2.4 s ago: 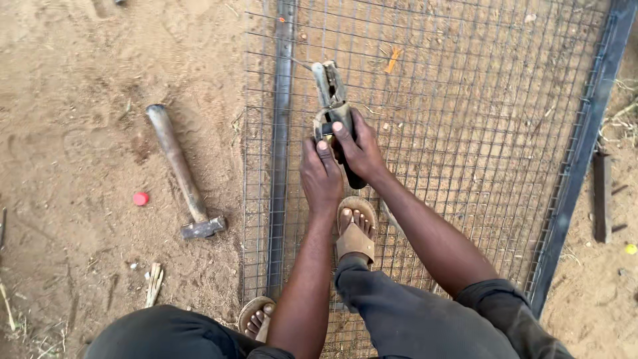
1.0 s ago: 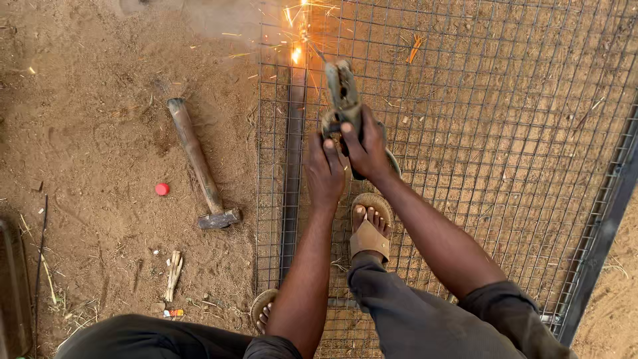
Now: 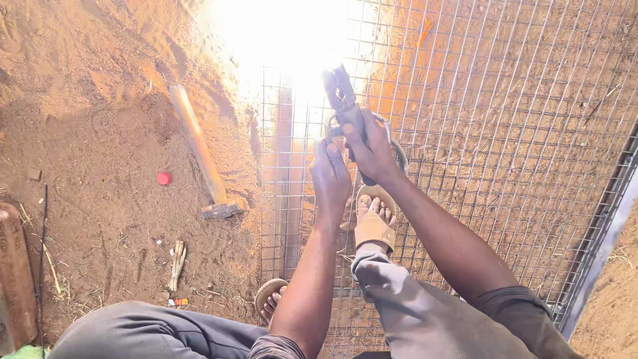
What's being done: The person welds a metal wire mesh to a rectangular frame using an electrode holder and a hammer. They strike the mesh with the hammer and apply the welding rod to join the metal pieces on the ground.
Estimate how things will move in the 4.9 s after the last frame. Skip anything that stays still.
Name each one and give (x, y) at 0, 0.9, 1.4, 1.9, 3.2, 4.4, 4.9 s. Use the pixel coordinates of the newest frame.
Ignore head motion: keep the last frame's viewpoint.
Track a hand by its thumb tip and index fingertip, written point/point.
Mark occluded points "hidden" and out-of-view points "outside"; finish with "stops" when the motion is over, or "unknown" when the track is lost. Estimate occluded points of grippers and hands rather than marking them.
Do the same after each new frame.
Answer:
welding electrode holder with rod: (348, 118) (344, 131) (345, 133) (349, 123) (348, 131) (345, 146) (344, 146)
left hand: (332, 143)/(335, 145) (334, 159)/(334, 158) (333, 160)/(336, 162) (340, 155)/(333, 150) (330, 162)/(335, 157) (332, 177)/(334, 171) (331, 178)/(332, 170)
right hand: (345, 126)/(348, 122) (345, 143)/(348, 132) (345, 146)/(348, 135) (341, 140)/(349, 123) (346, 141)/(346, 134) (344, 156)/(349, 141) (343, 157)/(348, 143)

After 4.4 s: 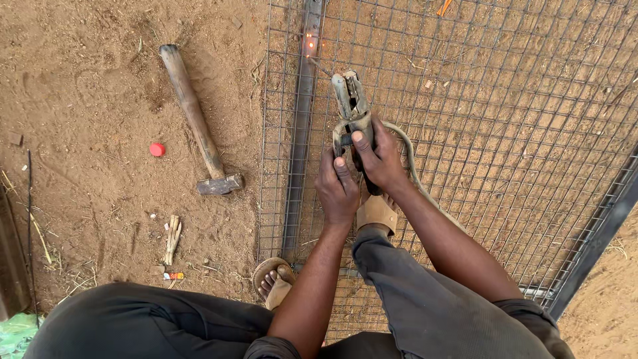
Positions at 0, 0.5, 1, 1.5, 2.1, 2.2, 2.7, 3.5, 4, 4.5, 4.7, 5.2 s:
welding electrode holder with rod: (355, 124) (353, 123) (369, 109) (381, 103) (415, 99) (412, 97) (359, 119) (354, 120) (357, 118) (375, 113) (363, 116) (360, 118)
left hand: (339, 157)/(341, 150) (338, 157)/(339, 148) (357, 151)/(357, 145) (383, 144)/(370, 138) (408, 145)/(396, 134) (401, 146)/(388, 132) (349, 155)/(347, 155) (344, 154)/(343, 153) (347, 151)/(345, 152) (364, 151)/(359, 142) (350, 154)/(348, 146) (346, 154)/(343, 142)
right hand: (354, 134)/(358, 118) (352, 135)/(357, 120) (365, 120)/(364, 111) (391, 100)/(366, 112) (423, 104)/(392, 109) (425, 105)/(397, 107) (358, 130)/(361, 117) (352, 131)/(359, 123) (358, 129)/(358, 117) (381, 117)/(370, 114) (361, 126)/(361, 111) (354, 128)/(359, 125)

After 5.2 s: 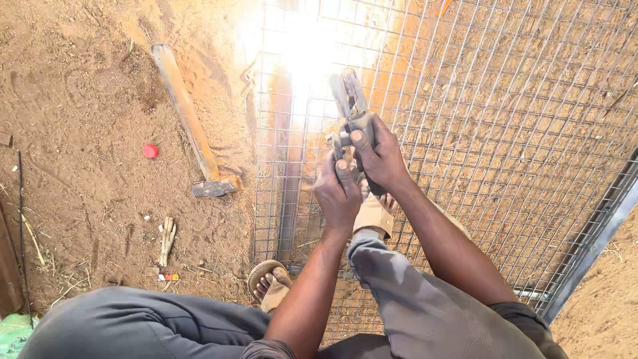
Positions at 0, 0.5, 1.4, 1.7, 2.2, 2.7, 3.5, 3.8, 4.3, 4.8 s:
welding electrode holder with rod: (357, 123) (358, 133) (354, 139) (353, 139) (352, 139) (352, 139) (356, 143) (351, 142) (349, 140) (356, 148)
left hand: (342, 161)/(339, 147) (340, 163)/(340, 151) (344, 173)/(343, 171) (343, 174)/(344, 174) (343, 175)/(343, 170) (343, 173)/(342, 167) (346, 177)/(346, 174) (343, 176)/(343, 174) (339, 172)/(341, 172) (351, 182)/(351, 181)
right hand: (351, 133)/(356, 129) (353, 142)/(356, 121) (350, 148)/(355, 137) (350, 148)/(355, 138) (350, 149)/(354, 138) (349, 147)/(353, 139) (353, 154)/(361, 142) (349, 153)/(357, 144) (346, 150)/(353, 145) (355, 157)/(360, 151)

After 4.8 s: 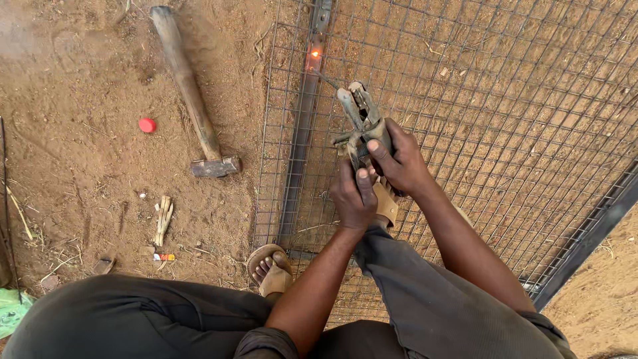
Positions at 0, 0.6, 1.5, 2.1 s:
welding electrode holder with rod: (370, 134) (366, 136) (365, 142) (371, 111)
left hand: (364, 169)/(361, 167) (361, 172)/(359, 168) (356, 172)/(355, 162) (351, 149)/(353, 142)
right hand: (369, 143)/(373, 136) (365, 147)/(370, 135) (363, 152)/(372, 129) (368, 134)/(389, 94)

